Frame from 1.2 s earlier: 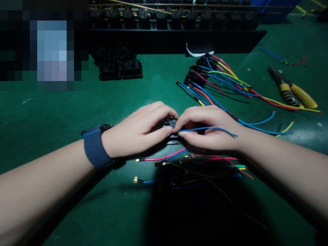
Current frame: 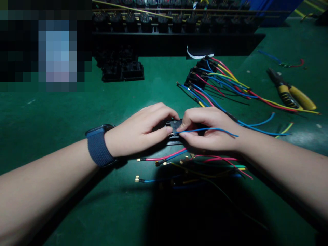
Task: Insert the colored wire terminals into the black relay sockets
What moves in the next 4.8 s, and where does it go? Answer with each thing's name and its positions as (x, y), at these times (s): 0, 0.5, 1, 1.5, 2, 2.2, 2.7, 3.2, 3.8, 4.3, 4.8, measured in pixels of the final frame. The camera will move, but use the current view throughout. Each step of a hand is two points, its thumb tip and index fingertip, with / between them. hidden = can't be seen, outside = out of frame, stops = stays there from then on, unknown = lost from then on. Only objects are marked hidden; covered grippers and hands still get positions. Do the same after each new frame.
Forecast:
blue wire with terminal: (206, 129) (206, 129) (206, 128) (206, 128) (205, 128) (205, 127) (206, 129) (206, 132) (205, 136) stops
left hand: (175, 130)/(178, 124) (174, 130)/(177, 124) (176, 130)/(177, 123) (176, 130)/(177, 124) (175, 130)/(175, 124) (176, 130)/(177, 123) (175, 131)/(176, 123) (177, 128)/(176, 123) (174, 126)/(175, 123) (176, 130)/(178, 123) (175, 138)/(178, 124)
right hand: (182, 137)/(186, 137) (182, 137)/(183, 136) (183, 137)/(182, 136) (182, 136)/(181, 135) (183, 136)/(180, 134) (183, 135)/(181, 135) (182, 136)/(182, 136) (181, 137)/(183, 141) (182, 140)/(178, 139) (182, 138)/(185, 141) (183, 138)/(186, 140)

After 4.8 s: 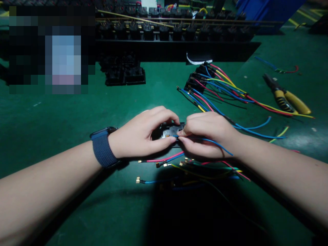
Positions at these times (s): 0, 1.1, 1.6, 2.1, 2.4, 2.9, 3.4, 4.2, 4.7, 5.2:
black relay socket: (170, 132) (168, 123) (167, 115) (168, 115) (168, 116) stops
blue wire with terminal: (204, 139) (191, 133) (187, 110) stops
red wire with terminal: (169, 158) (169, 158) (172, 157) (173, 149) (172, 149) (174, 146) stops
left hand: (175, 140)/(178, 127) (173, 126)/(171, 120) (166, 113)/(164, 113) (167, 114)/(164, 114) (167, 115)/(165, 115) (167, 116)/(166, 117) (167, 119)/(167, 117) (169, 121)/(167, 117) stops
right hand: (182, 140)/(185, 143) (179, 141)/(189, 138) (180, 157)/(191, 151) (180, 150)/(187, 149) (181, 150)/(186, 150) (179, 148)/(183, 148) (179, 147)/(183, 148) (181, 144)/(184, 147) stops

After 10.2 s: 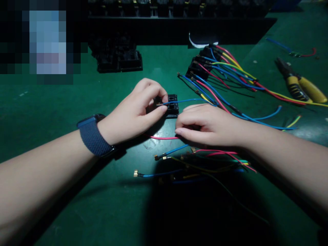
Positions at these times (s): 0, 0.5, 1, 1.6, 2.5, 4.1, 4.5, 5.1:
black relay socket: (169, 107) (169, 107) (169, 107) (169, 106) (168, 105) (162, 110) (162, 115) (165, 121)
blue wire with terminal: (191, 100) (191, 99) (188, 100) (189, 100) (189, 102) (180, 107) (186, 115) (189, 129)
red wire with terminal: (175, 138) (175, 138) (175, 138) (176, 138) (174, 137) (179, 119) (254, 34) (189, 99)
left hand: (168, 110)/(166, 106) (169, 110)/(166, 106) (172, 110)/(167, 106) (169, 110)/(167, 105) (165, 109)/(167, 103) (158, 119)/(167, 103) (156, 121)/(167, 107) (169, 128)/(176, 121)
right hand: (177, 134)/(185, 138) (178, 134)/(186, 139) (177, 134)/(185, 139) (177, 134)/(185, 139) (179, 139)/(186, 140) (185, 120)/(182, 120) (235, 60)/(222, 66) (190, 106)/(191, 108)

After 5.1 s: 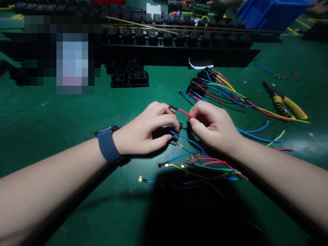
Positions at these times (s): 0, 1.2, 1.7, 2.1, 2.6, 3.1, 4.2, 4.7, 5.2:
blue wire with terminal: (189, 140) (167, 152) (167, 153) (168, 154) (172, 154) (173, 154) stops
red wire with terminal: (189, 115) (183, 121) (178, 126) (178, 128) (179, 128) (176, 129) (179, 133) stops
left hand: (172, 138)/(178, 132) (174, 138)/(171, 129) (172, 135)/(176, 122) (176, 137)/(178, 123) (177, 141)/(179, 125) (176, 142)/(179, 128) (176, 141)/(178, 134) (176, 141)/(177, 135) (175, 141)/(174, 140)
right hand: (190, 120)/(190, 122) (184, 121)/(194, 130) (180, 129)/(191, 137) (180, 130)/(192, 137) (181, 130)/(196, 138) (178, 132)/(196, 141) (181, 134)/(191, 142) stops

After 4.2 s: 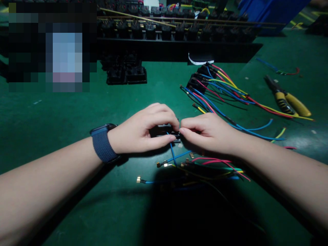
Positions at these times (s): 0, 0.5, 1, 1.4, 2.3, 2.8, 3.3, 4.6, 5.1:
black relay socket: (167, 132) (168, 131) (170, 133) (172, 134) (172, 135) (173, 135) (173, 136) stops
left hand: (175, 140)/(178, 133) (175, 140)/(177, 133) (174, 140)/(173, 140) (176, 138)/(167, 143) (175, 138)/(173, 138) (176, 137)/(174, 136) (176, 137)/(175, 134) stops

